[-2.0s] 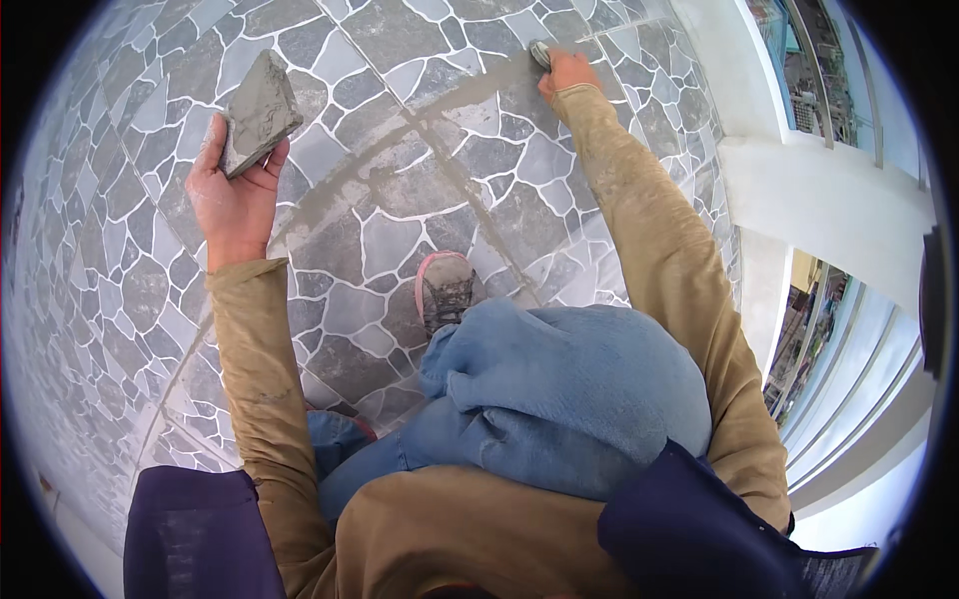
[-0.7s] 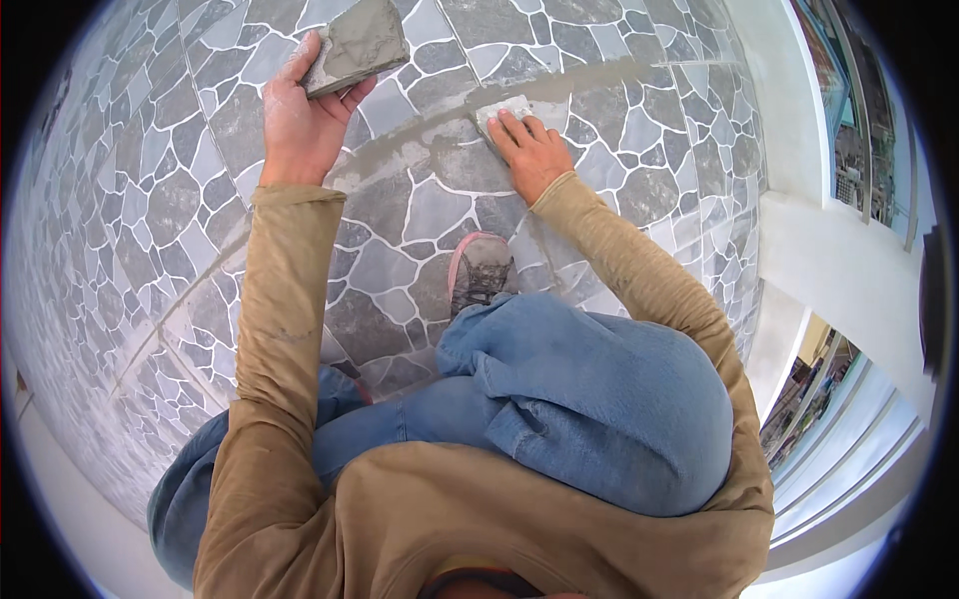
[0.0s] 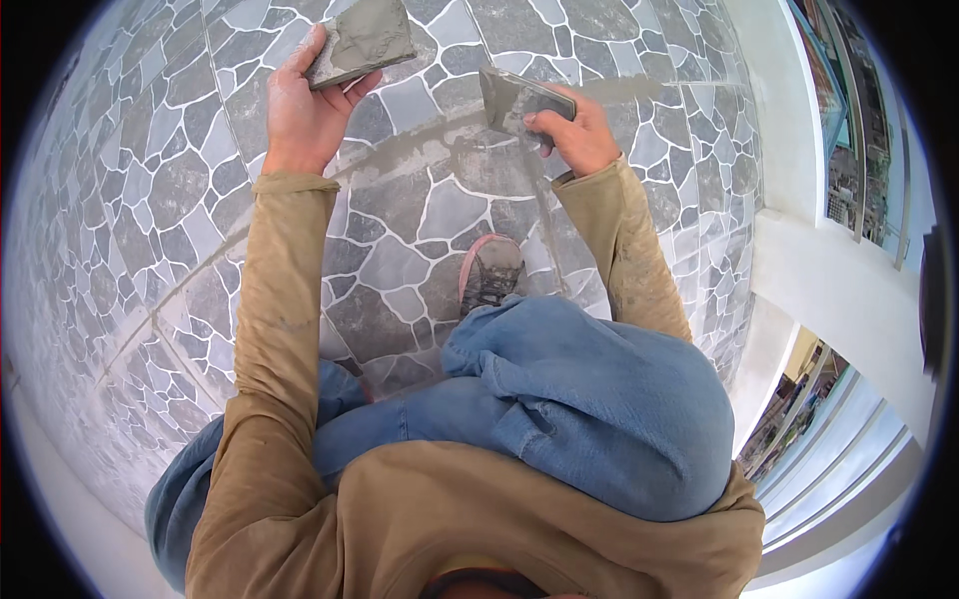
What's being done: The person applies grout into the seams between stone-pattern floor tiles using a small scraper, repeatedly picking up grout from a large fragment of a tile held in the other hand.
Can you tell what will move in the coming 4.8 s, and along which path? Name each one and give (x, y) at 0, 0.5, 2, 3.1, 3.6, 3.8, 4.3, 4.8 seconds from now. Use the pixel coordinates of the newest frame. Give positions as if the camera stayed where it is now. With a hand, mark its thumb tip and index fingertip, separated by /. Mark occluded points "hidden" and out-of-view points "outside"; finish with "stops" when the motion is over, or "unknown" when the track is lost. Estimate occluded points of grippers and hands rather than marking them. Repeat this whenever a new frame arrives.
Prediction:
grout-covered tile fragment: (364, 40) (370, 47) (454, 94) (476, 74) (489, 116) (474, 99) (436, 49) (463, 71)
small grout scraper: (521, 103) (495, 139) (552, 85) (597, 126) (585, 95) (605, 79) (629, 98) (522, 105)
left hand: (317, 36)/(348, 29) (318, 38)/(349, 29) (413, 76)/(440, 80) (440, 55)/(456, 40) (454, 82)/(478, 77) (442, 81)/(478, 85) (388, 39)/(424, 40) (443, 47)/(447, 50)
right hand: (532, 121)/(522, 97) (504, 167)/(488, 134) (559, 124)/(554, 72) (636, 126)/(596, 106) (617, 105)/(600, 88) (620, 111)/(612, 65) (632, 145)/(621, 89) (570, 155)/(531, 113)

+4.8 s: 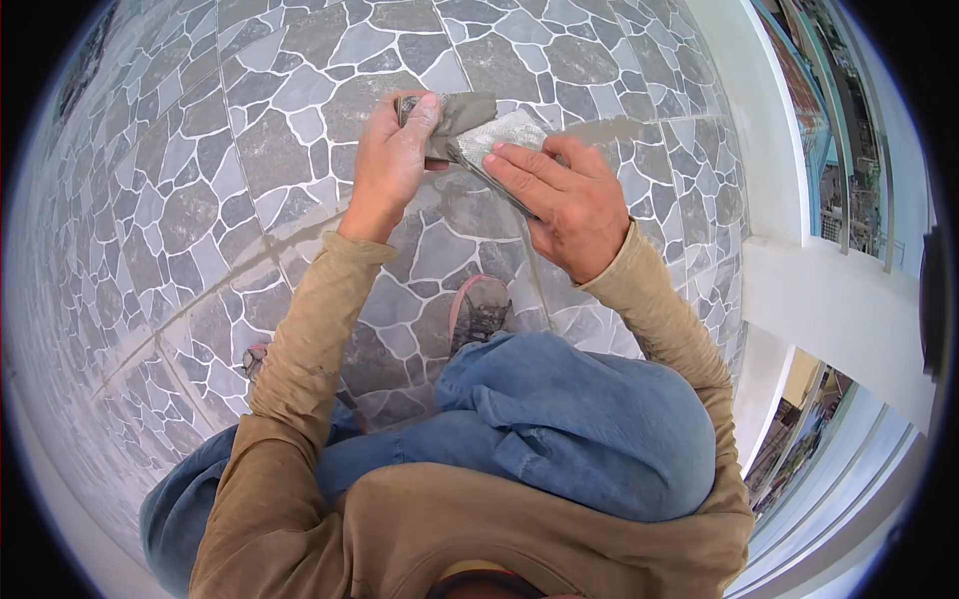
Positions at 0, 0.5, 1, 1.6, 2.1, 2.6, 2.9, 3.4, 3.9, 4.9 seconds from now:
grout-covered tile fragment: (453, 120) (461, 132) (328, 151) (175, 199) (189, 183) (213, 174) (191, 195) (212, 183) (267, 177) (295, 155)
small grout scraper: (502, 150) (673, 189) (652, 139) (678, 134) (648, 138) (666, 118) (669, 183) (629, 136) (693, 192) (651, 205)
left hand: (435, 98)/(439, 100) (427, 109)/(439, 115) (307, 100)/(321, 113) (140, 181)/(167, 177) (153, 151)/(187, 147) (173, 144)/(202, 138) (157, 167)/(186, 158) (176, 147)/(209, 145) (215, 154)/(251, 159) (265, 118)/(292, 126)
right hand: (546, 193)/(509, 157) (689, 202)/(681, 174) (659, 162)/(651, 133) (676, 149)/(675, 131) (651, 151)/(651, 134) (668, 139)/(667, 118) (682, 201)/(673, 175) (638, 151)/(641, 139) (692, 207)/(686, 184) (660, 217)/(656, 202)

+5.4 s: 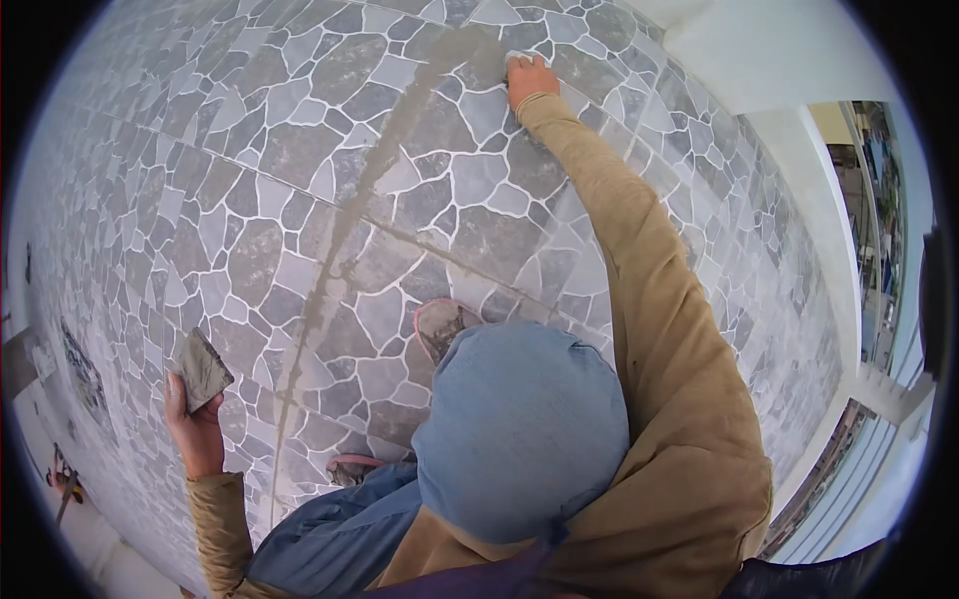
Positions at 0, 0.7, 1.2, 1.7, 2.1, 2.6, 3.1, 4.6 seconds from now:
grout-covered tile fragment: (201, 370) (195, 396) (192, 415) (196, 400) (189, 410) (190, 397) (181, 405) (165, 437)
small grout scraper: (518, 58) (516, 95) (451, 75) (478, 44) (594, 94) (589, 98) (579, 127) (607, 98)
left hand: (173, 379)/(186, 362) (169, 396)/(184, 380) (166, 424)/(177, 408) (169, 409)/(183, 393) (168, 415)/(178, 400) (167, 406)/(177, 389) (160, 417)/(168, 398) (167, 457)/(151, 436)
right hand: (516, 80)/(510, 61) (538, 102)/(534, 79) (476, 80)/(448, 69) (500, 40)/(466, 32) (617, 99)/(592, 85) (594, 118)/(592, 99) (592, 143)/(596, 126) (599, 98)/(609, 105)

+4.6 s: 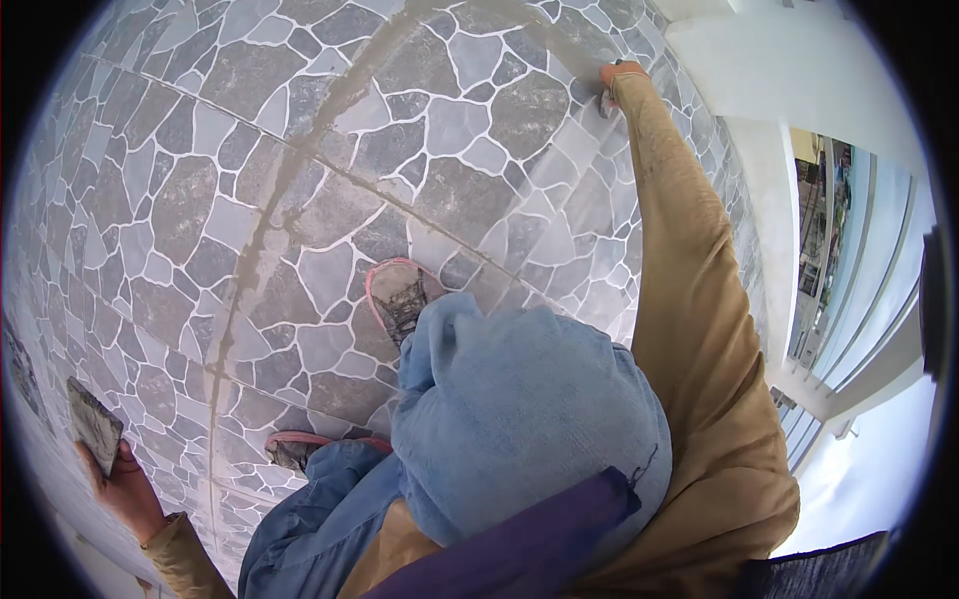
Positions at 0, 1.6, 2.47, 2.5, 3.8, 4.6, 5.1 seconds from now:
grout-covered tile fragment: (94, 425) (97, 419) (100, 416) (100, 417) (101, 400) (102, 406) (119, 435)
small grout scraper: (611, 75) outside (573, 54) (582, 61) (540, 20) outside outside
left hand: (99, 450)/(80, 426) (104, 447)/(81, 426) (101, 441)/(82, 419) (102, 442)/(83, 420) (101, 422)/(84, 401) (97, 432)/(86, 407) (119, 464)/(103, 443)
right hand: (605, 73)/(610, 82) outside (610, 65)/(572, 44) (619, 73)/(582, 52) (588, 34)/(543, 9) (521, 1)/outside outside

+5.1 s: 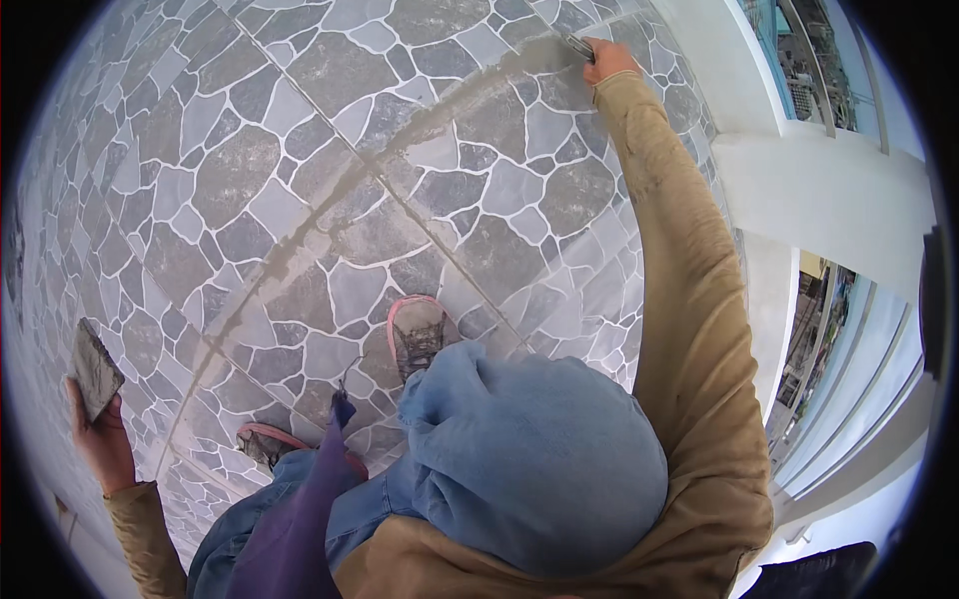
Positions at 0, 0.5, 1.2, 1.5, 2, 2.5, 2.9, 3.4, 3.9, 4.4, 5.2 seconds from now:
grout-covered tile fragment: (96, 370) (101, 335) (89, 363) (93, 355) (95, 343) (103, 318) (100, 335) (106, 334) (105, 322) (110, 337) (127, 337)
small grout scraper: (580, 48) (525, 66) (522, 89) (492, 80) (501, 73) (459, 122) (470, 95) (472, 105) (441, 106) (486, 119) (320, 189)
left hand: (87, 398)/(76, 371) (88, 364)/(80, 335) (77, 393)/(72, 364) (83, 389)/(75, 359) (83, 374)/(76, 344) (86, 348)/(81, 316) (86, 364)/(84, 335) (89, 359)/(89, 330) (88, 349)/(89, 319) (86, 347)/(102, 324) (100, 374)/(114, 333)
right hand: (586, 67)/(577, 41) (537, 86)/(529, 60) (535, 105)/(516, 79) (497, 99)/(493, 74) (505, 91)/(504, 69) (486, 151)/(456, 116) (473, 109)/(478, 91) (492, 125)/(469, 90) (451, 128)/(454, 108) (488, 134)/(485, 99) (340, 204)/(314, 182)

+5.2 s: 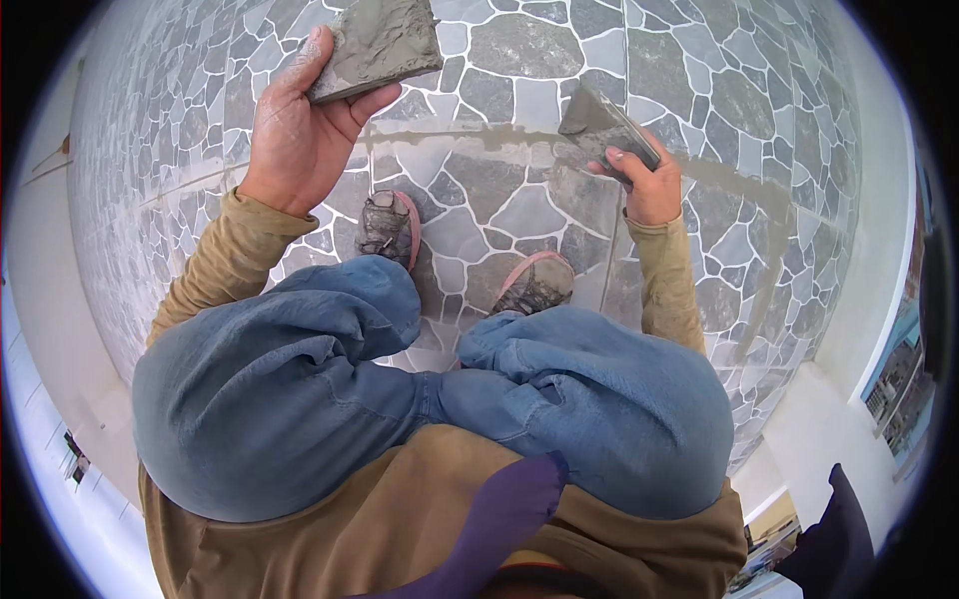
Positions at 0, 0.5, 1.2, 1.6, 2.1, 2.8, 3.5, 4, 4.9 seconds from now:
grout-covered tile fragment: (378, 46) (499, 90) (389, 51) (392, 52) (365, 44) (339, 39) (355, 35) (518, 127) (519, 114)
small grout scraper: (607, 132) (684, 188) (601, 145) (602, 147) (549, 138) (505, 153) (651, 169) (571, 159) (613, 175)
left hand: (316, 40)/(365, 32) (474, 53)/(497, 67) (355, 43)/(385, 42) (356, 46)/(386, 47) (331, 34)/(362, 30) (301, 32)/(333, 22) (316, 36)/(349, 30) (485, 101)/(518, 117) (506, 95)/(523, 82)
right hand: (611, 156)/(606, 123) (689, 215)/(690, 174) (610, 178)/(600, 135) (602, 187)/(600, 143) (545, 165)/(562, 137) (526, 188)/(497, 147) (679, 189)/(645, 166) (577, 191)/(573, 133) (645, 179)/(625, 168)

